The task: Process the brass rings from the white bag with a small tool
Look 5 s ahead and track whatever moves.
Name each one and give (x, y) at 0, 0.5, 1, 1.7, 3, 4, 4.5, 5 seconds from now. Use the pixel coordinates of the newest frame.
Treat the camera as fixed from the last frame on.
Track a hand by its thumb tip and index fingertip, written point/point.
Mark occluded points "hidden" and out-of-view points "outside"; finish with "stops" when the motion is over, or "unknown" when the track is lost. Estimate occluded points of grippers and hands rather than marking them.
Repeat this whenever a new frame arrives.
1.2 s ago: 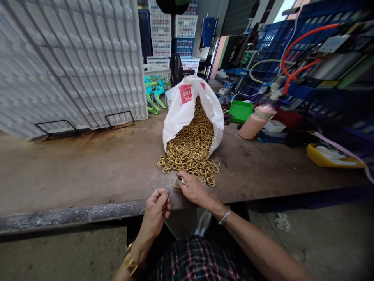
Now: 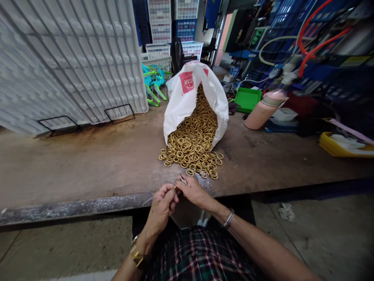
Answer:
small metal trimming knife: (183, 180) (187, 184) (179, 191) (191, 174) (182, 182) (182, 187) (178, 190) (178, 184)
brass ring: hidden hidden hidden hidden (174, 188) (173, 187) (173, 189) (181, 200)
left hand: (175, 188)/(177, 193) (176, 188)/(176, 193) (175, 189)/(174, 196) (175, 189)/(175, 189) (173, 187)/(175, 194) (172, 189)/(171, 194) (172, 190)/(173, 196) (176, 199)/(176, 207)
right hand: (177, 182)/(178, 188) (181, 183)/(177, 187) (182, 192)/(178, 188) (194, 176)/(191, 172) (175, 182)/(176, 189) (179, 188)/(174, 189) (182, 194)/(176, 192) (183, 188)/(177, 186)

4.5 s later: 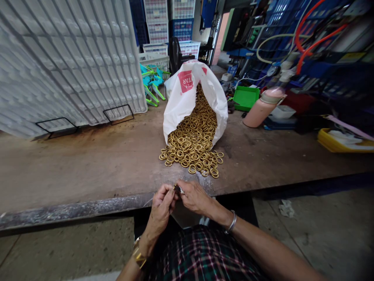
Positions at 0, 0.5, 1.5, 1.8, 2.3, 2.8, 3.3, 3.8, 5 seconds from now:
small metal trimming knife: (179, 190) (179, 183) (165, 164) (180, 174) (189, 179) (188, 179) (186, 178) (180, 188) (172, 161)
small bunch of brass rings: hidden hidden (154, 201) hidden hidden hidden (173, 204) hidden (163, 200)
brass ring: (175, 188) (183, 199) hidden hidden hidden hidden hidden hidden hidden
brass ring: hidden hidden (163, 165) (171, 176) (179, 185) (180, 182) (177, 185) (175, 184) hidden
left hand: (174, 189)/(174, 196) (178, 198)/(178, 206) (155, 184)/(157, 191) (164, 181)/(165, 181) (177, 182)/(178, 188) (181, 183)/(181, 190) (178, 186)/(179, 191) (174, 185)/(175, 191) (165, 186)/(166, 187)
right hand: (183, 194)/(177, 192) (184, 187)/(179, 185) (168, 162)/(163, 161) (175, 176)/(169, 173) (181, 178)/(181, 183) (182, 179)/(183, 185) (179, 180)/(180, 186) (183, 189)/(178, 189) (177, 161)/(174, 160)

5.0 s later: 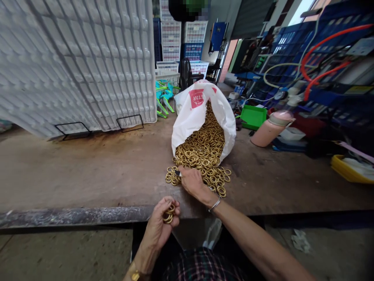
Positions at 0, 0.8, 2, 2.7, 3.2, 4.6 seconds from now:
small metal trimming knife: (178, 173) (190, 196) (188, 190) (180, 201) (182, 186) (190, 189)
left hand: (172, 201)/(172, 201) (178, 195)/(178, 197) (178, 198)/(178, 203) (176, 198)/(176, 205) (174, 199)/(175, 207) (179, 198)/(179, 201)
right hand: (184, 174)/(180, 173) (181, 196)/(183, 203) (181, 192)/(181, 197) (183, 204)/(178, 202) (188, 189)/(183, 181) (180, 192)/(184, 202)

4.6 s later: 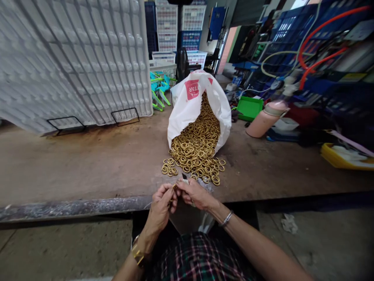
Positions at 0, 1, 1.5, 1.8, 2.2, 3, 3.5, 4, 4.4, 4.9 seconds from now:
small metal trimming knife: (185, 179) (184, 184) (185, 182) (185, 181) (178, 191) (178, 178) (175, 176) (187, 186) (186, 183) (185, 183)
small bunch of brass rings: (170, 205) hidden hidden (171, 207) (170, 208) (170, 212) (165, 205) (167, 207) (168, 209) (170, 211)
left hand: (174, 187)/(175, 191) (174, 187)/(177, 194) (175, 188)/(178, 194) (174, 189)/(177, 194) (174, 188)/(175, 195) (174, 193)/(176, 200) (169, 191)/(170, 190) (174, 186)/(175, 185) (176, 189)/(177, 194) (176, 191)/(177, 196)
right hand: (176, 182)/(179, 191) (178, 184)/(177, 190) (178, 182)/(176, 187) (179, 182)/(176, 187) (182, 193)/(177, 193) (183, 182)/(178, 175) (179, 178)/(175, 173) (178, 189)/(180, 192) (179, 186)/(180, 189) (179, 185)/(179, 189)

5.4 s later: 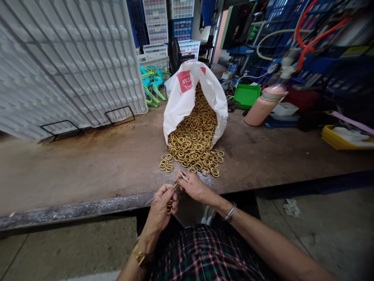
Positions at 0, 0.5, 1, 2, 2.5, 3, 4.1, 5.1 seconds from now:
small metal trimming knife: (185, 177) (178, 189) (174, 170) (178, 178) (180, 176) (181, 176) (175, 187) (175, 174)
small bunch of brass rings: (169, 207) (170, 207) (163, 211) (167, 205) (169, 202) (170, 204) hidden (160, 201)
brass ring: (175, 186) (173, 185) (167, 189) hidden hidden hidden hidden hidden
brass ring: hidden hidden hidden (170, 170) (170, 170) (170, 170) (170, 170) (169, 178)
left hand: (174, 187)/(173, 192) (172, 187)/(173, 193) (165, 191)/(166, 198) (167, 180)/(170, 183) (172, 182)/(173, 187) (172, 183)/(174, 189) (168, 184)/(169, 190) (164, 185)/(162, 186)
right hand: (178, 180)/(178, 186) (182, 191)/(176, 188) (178, 174)/(174, 169) (171, 177)/(171, 178) (173, 176)/(175, 180) (173, 177)/(175, 181) (179, 187)/(174, 186) (172, 175)/(170, 175)

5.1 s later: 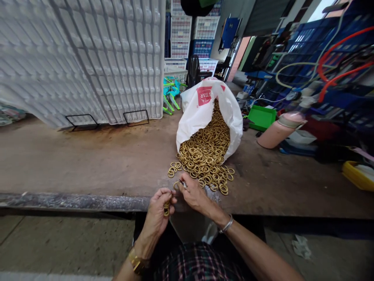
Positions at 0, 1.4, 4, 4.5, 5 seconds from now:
small metal trimming knife: (183, 183) (186, 195) (206, 188) (198, 193) (196, 191)
brass ring: (176, 186) (185, 192) hidden hidden hidden
brass ring: hidden hidden (197, 186) (187, 196) (186, 195)
left hand: (173, 192)/(170, 193) (184, 192)/(184, 200) unknown
right hand: (180, 184)/(178, 183) (190, 198)/(184, 195) (200, 187)/(198, 187) (190, 190)/(189, 193) (190, 190)/(188, 195)

